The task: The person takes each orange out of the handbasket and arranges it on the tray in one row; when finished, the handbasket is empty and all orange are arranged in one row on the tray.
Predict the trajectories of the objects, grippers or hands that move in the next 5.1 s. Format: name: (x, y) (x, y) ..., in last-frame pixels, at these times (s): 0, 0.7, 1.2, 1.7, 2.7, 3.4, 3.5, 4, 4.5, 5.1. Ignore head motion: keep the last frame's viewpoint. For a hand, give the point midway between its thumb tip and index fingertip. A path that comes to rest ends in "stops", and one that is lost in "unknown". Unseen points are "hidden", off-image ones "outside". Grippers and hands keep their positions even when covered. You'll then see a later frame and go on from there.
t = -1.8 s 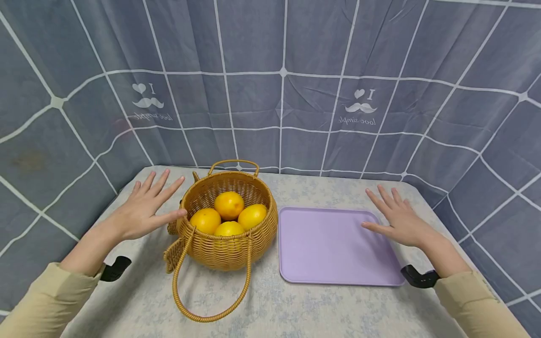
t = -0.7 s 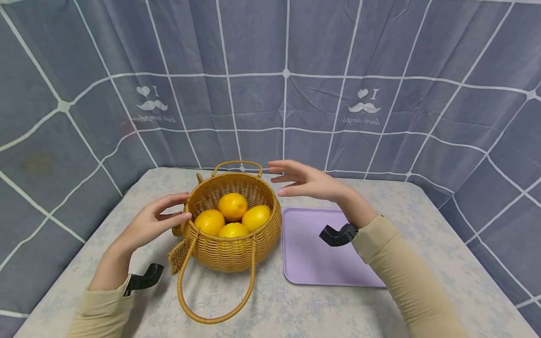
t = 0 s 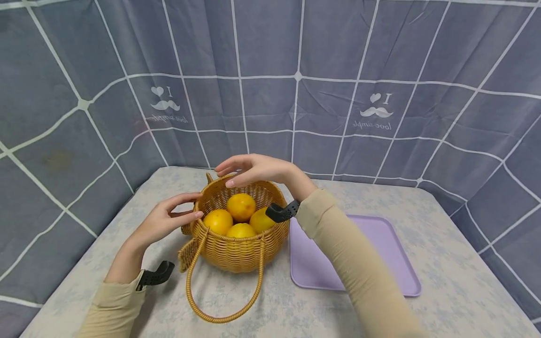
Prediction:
orange: (241, 207) (241, 207) (241, 207) (240, 209) (239, 210) (237, 209) (237, 209) (237, 207) (232, 204) (244, 177)
right hand: (219, 178) (222, 193) (223, 201) (228, 207) (232, 208) (231, 207) (231, 207) (230, 207) (226, 201) (242, 173)

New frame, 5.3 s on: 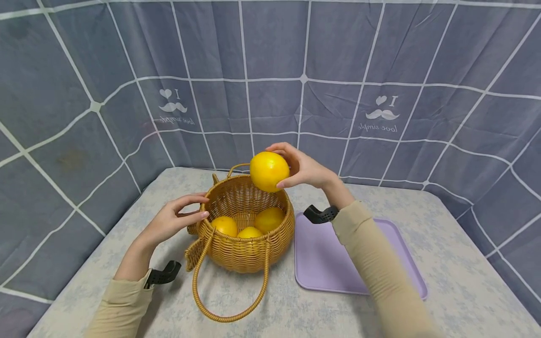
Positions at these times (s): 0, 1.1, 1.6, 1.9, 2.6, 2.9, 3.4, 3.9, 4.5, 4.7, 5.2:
orange: (270, 172) (315, 229) (311, 238) (310, 240) (309, 238) (302, 242) stops
right hand: (268, 169) (313, 226) (308, 234) (308, 233) (309, 229) (312, 218) (290, 185) (244, 181) (222, 193) (219, 199) (212, 217)

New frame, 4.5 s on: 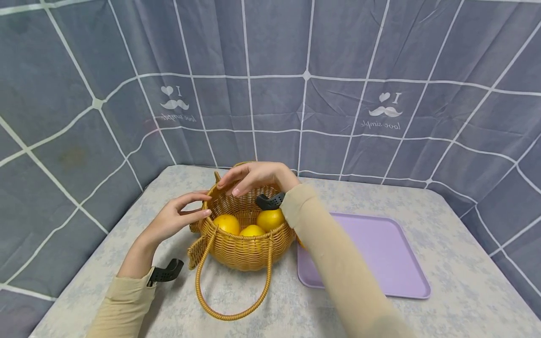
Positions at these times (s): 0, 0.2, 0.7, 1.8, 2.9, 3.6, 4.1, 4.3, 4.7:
orange: (226, 225) (226, 225) (226, 225) (229, 225) (234, 221) (250, 197) (308, 189) (327, 203) (341, 219)
right hand: (224, 191) (221, 197) (214, 214) (218, 224) (227, 220) (247, 193) (312, 190) (331, 205) (346, 221)

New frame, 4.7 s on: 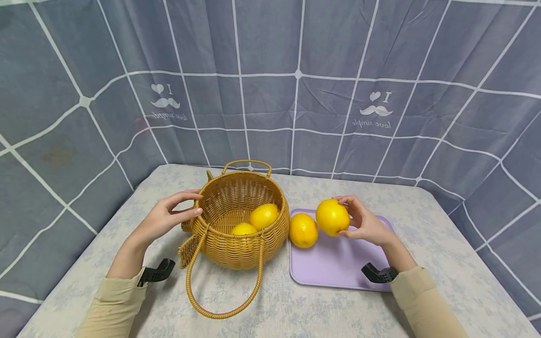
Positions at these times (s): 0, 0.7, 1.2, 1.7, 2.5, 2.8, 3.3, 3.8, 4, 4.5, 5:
orange: (332, 217) (334, 232) (332, 233) (333, 234) (333, 236) stops
right hand: (337, 219) (337, 235) (334, 232) (333, 232) (333, 232) (336, 227) (319, 196) (262, 193) (247, 199) (229, 210) (236, 214)

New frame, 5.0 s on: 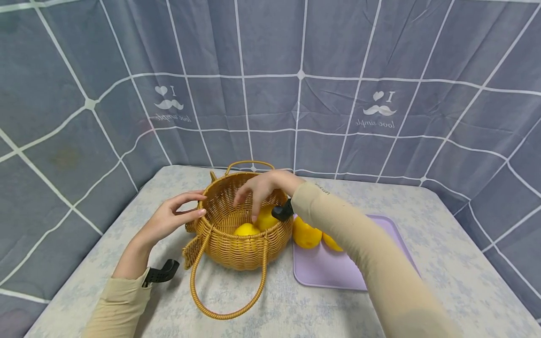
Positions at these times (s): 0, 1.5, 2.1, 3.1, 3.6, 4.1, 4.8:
orange: (267, 219) (252, 226) (250, 222) (295, 190) (341, 199) (370, 218) (376, 233)
right hand: (239, 215) (246, 225) (244, 222) (296, 185) (345, 196) (375, 217) (380, 232)

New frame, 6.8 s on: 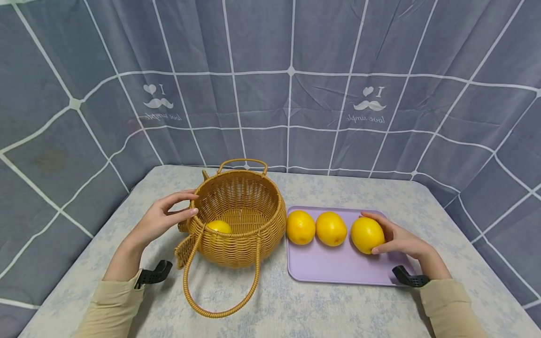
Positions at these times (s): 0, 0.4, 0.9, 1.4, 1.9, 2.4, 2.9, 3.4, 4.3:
right hand: (365, 232) (364, 232) (360, 230) (361, 230) (362, 228) (355, 199) (260, 186) (211, 208) (212, 224)

